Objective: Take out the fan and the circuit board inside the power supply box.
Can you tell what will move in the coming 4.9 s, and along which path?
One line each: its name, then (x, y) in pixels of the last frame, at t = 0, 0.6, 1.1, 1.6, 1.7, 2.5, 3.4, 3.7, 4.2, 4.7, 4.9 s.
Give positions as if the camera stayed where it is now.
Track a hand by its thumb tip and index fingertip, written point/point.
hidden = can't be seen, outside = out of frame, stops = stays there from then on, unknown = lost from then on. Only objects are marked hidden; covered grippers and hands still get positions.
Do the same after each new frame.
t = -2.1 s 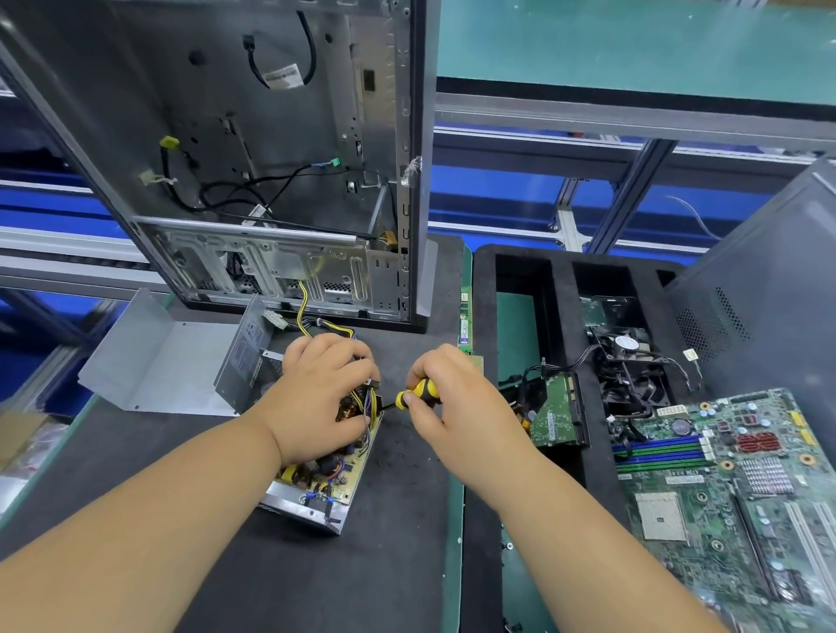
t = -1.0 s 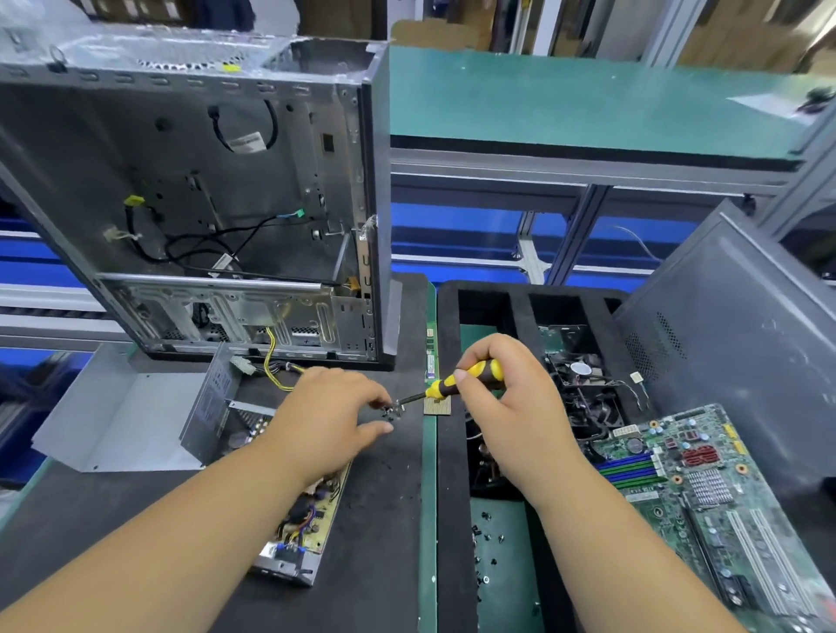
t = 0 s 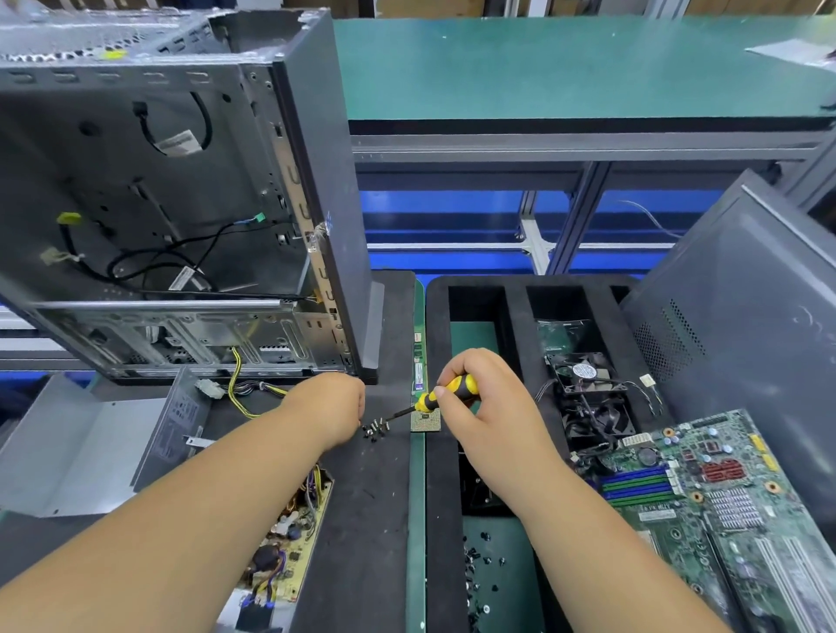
yellow and black screwdriver: (439, 395) (389, 398) (170, 424) (120, 441) (122, 439) (140, 443) (156, 456) (162, 455) (144, 459) (142, 457) (153, 454)
power supply circuit board with wires: (285, 542) (248, 519) (244, 520) (244, 520) (244, 520) (243, 535) (300, 525) (309, 519) stops
metal power supply base with vent grille: (257, 611) (257, 611) (257, 611) (257, 611) (257, 611) (260, 595) (318, 589) stops
grey U-shaped power supply cover: (94, 450) (94, 450) (94, 450) (105, 442) (101, 440) (66, 443) stops
left hand: (349, 416)/(358, 419) (281, 387)/(296, 391) (150, 430)/(156, 428) (141, 462)/(156, 428) (136, 462)/(154, 431) (119, 522)/(150, 501) (202, 498)/(211, 469) (214, 474)/(234, 446) stops
right hand: (439, 390)/(442, 392) (395, 386)/(394, 394) (178, 406)/(175, 412) (123, 432)/(111, 432) (124, 432)/(115, 429) (139, 433)/(137, 428) (162, 449)/(159, 440) (149, 424)/(184, 424) (126, 430)/(167, 424) (118, 428)/(173, 427) (152, 435)/(162, 422)

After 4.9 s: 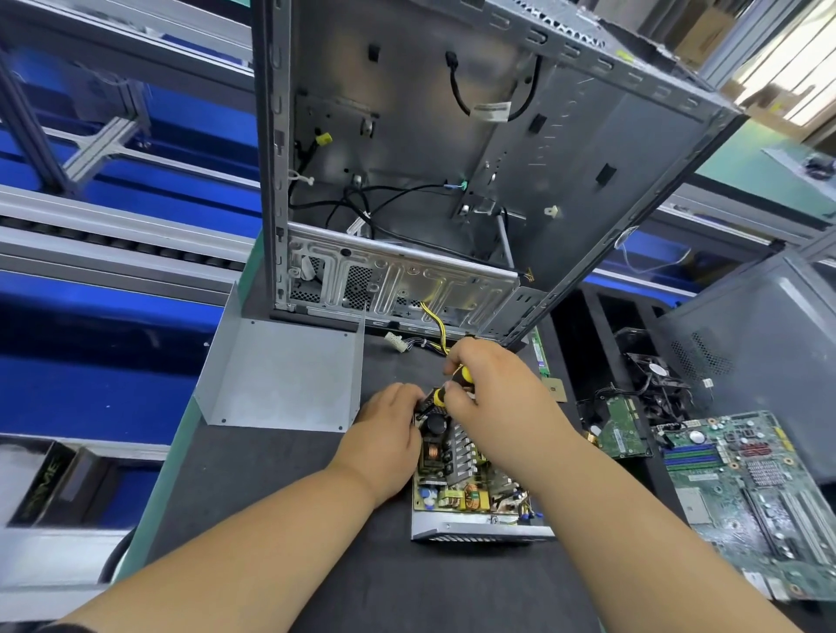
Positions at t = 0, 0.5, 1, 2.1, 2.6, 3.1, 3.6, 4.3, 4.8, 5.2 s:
yellow and black screwdriver: (443, 394) (448, 393) (448, 382) (449, 394) (440, 393) (445, 390) (445, 390) (444, 389) (485, 383) (543, 372)
left hand: (411, 417)/(425, 395) (414, 421)/(413, 413) (413, 416)/(413, 408) (407, 416)/(410, 405) (413, 421)/(411, 412) (409, 421)/(412, 412) (412, 421)/(414, 412) (413, 421)/(415, 409) (408, 424)/(426, 399) (416, 359)/(440, 366)
right hand: (444, 377)/(449, 367) (448, 386)/(447, 369) (430, 372)/(451, 367) (462, 386)/(459, 371) (445, 384)/(450, 375) (456, 387)/(450, 360) (455, 392)/(447, 370) (450, 373)/(458, 365) (496, 369)/(504, 377) (571, 349)/(566, 367)

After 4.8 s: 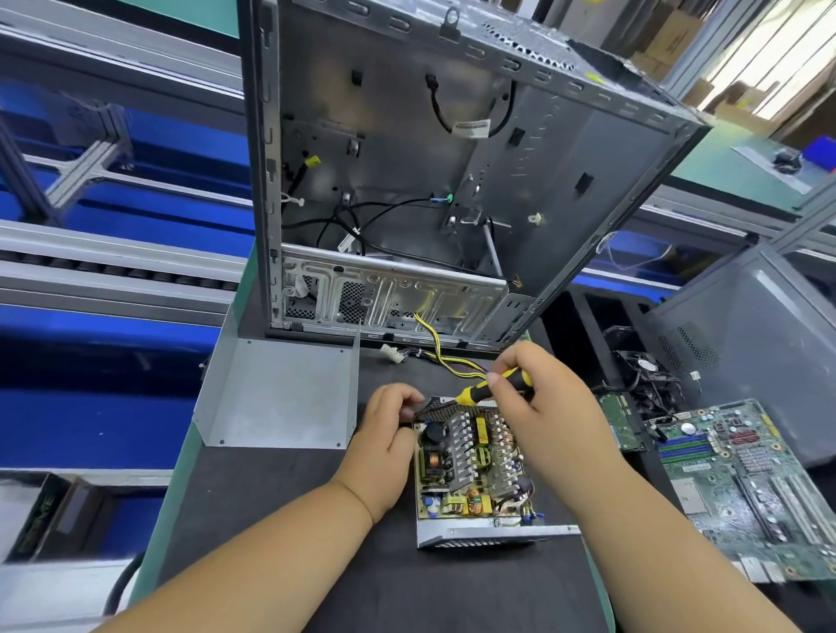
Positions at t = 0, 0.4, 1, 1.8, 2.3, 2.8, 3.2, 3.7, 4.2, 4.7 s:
yellow and black screwdriver: (478, 392) (524, 376) (579, 375) (702, 420) (690, 426) (690, 468) (671, 496) (692, 532) (680, 501) (680, 501)
power supply circuit board with wires: (472, 466) (464, 470) (464, 470) (464, 470) (464, 470) (464, 470) (464, 470) (464, 470) (451, 456) (457, 461)
metal power supply base with vent grille: (479, 530) (476, 526) (476, 526) (476, 526) (476, 526) (476, 526) (476, 526) (476, 526) (452, 517) (465, 524)
left hand: (407, 435)/(423, 409) (411, 371)/(435, 376) (459, 380)/(467, 375) (553, 369)/(567, 377) (511, 379)/(513, 385) (567, 384)/(579, 389) (614, 414)/(623, 416) (577, 425)/(594, 425) (475, 428)/(470, 385) (454, 411)/(460, 397)
right hand: (489, 376)/(497, 383) (559, 353)/(555, 370) (615, 366)/(612, 385) (705, 437)/(699, 424) (693, 442)/(695, 432) (697, 477)/(704, 474) (683, 507)/(686, 498) (673, 474)/(686, 472) (575, 447)/(586, 448) (518, 417)/(545, 412)

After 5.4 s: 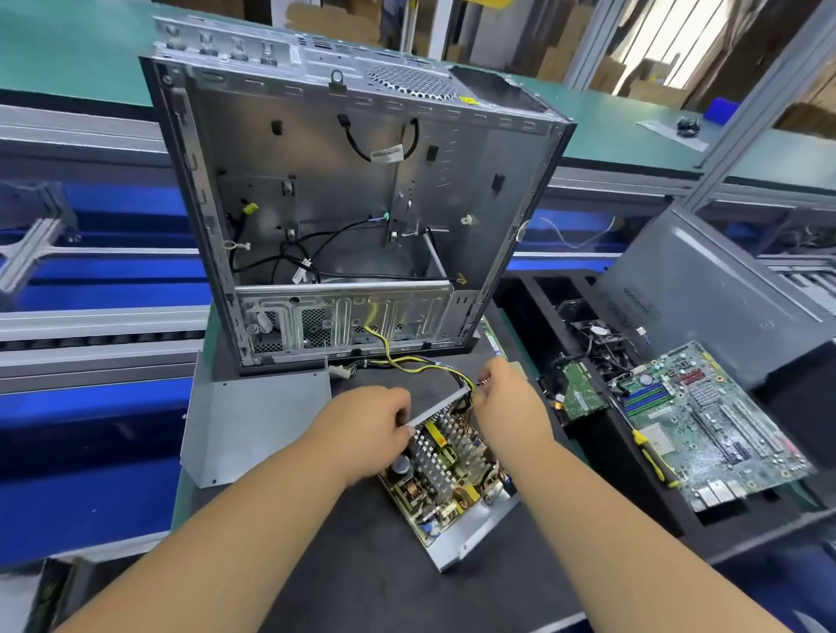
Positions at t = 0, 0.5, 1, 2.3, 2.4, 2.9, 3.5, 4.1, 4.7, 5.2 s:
power supply circuit board with wires: (444, 467) (446, 472) (442, 471) (453, 457) (451, 460) (436, 463) (420, 455) (413, 454) (414, 453) (419, 447)
metal power supply base with vent grille: (468, 525) (473, 526) (473, 524) (455, 518) (455, 521) (495, 531) (497, 527) (508, 528) (524, 526) (534, 520)
left hand: (412, 422)/(403, 419) (414, 422)/(409, 419) (415, 423)/(409, 424) (411, 411)/(415, 416) (411, 412)/(418, 415) (422, 423)/(409, 443) (446, 455)/(412, 475) (463, 468)/(426, 484) (475, 467)/(427, 481) (481, 449)/(426, 468)
right hand: (487, 385)/(488, 382) (493, 382)/(464, 389) (489, 408)/(482, 411) (469, 454)/(482, 422) (472, 456)/(487, 425) (468, 459)/(490, 434) (521, 448)/(525, 442) (522, 486)/(531, 477) (518, 467)/(500, 455) (515, 428)/(498, 428)

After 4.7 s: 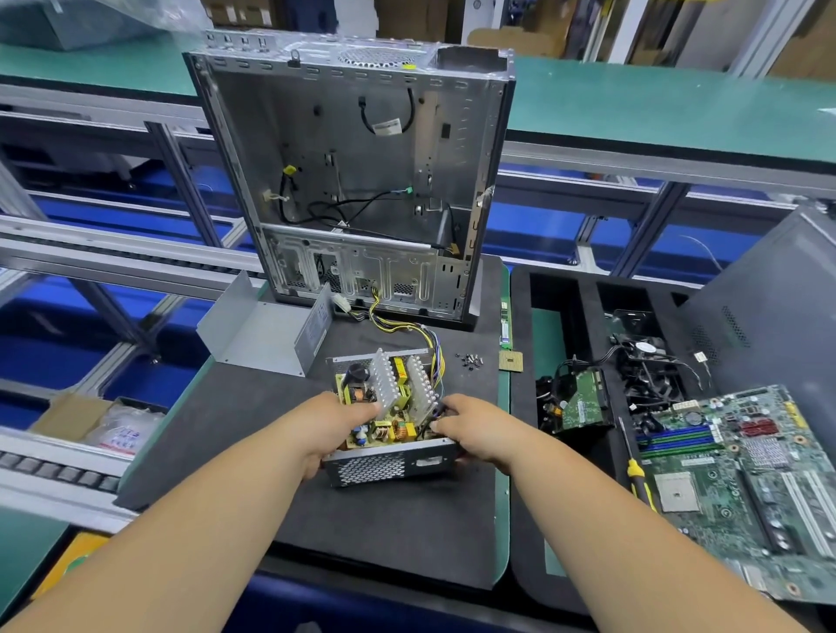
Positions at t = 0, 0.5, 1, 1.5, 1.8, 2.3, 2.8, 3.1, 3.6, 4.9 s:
power supply circuit board with wires: (389, 405) (395, 399) (393, 398) (397, 397) (416, 387) (445, 385) (467, 377) (478, 354) (418, 339) (365, 358)
metal power supply base with vent grille: (391, 457) (393, 449) (385, 451) (386, 445) (386, 445) (386, 445) (382, 417) (373, 422) (246, 432) (249, 418)
left hand: (384, 402)/(357, 409) (392, 387)/(361, 399) (392, 408)/(365, 406) (394, 410)/(370, 403) (422, 393)/(393, 392) (433, 397)/(424, 375) (364, 371)/(360, 334) (346, 364)/(339, 369) (237, 360)/(240, 369) (321, 306)/(328, 291)
right hand: (437, 425)/(433, 414) (443, 387)/(440, 390) (412, 359)/(436, 352) (429, 373)/(430, 343) (450, 361)/(453, 350) (462, 336)/(464, 348) (488, 329)/(483, 334) (495, 304)/(487, 324) (425, 287)/(422, 302) (362, 315)/(403, 305)

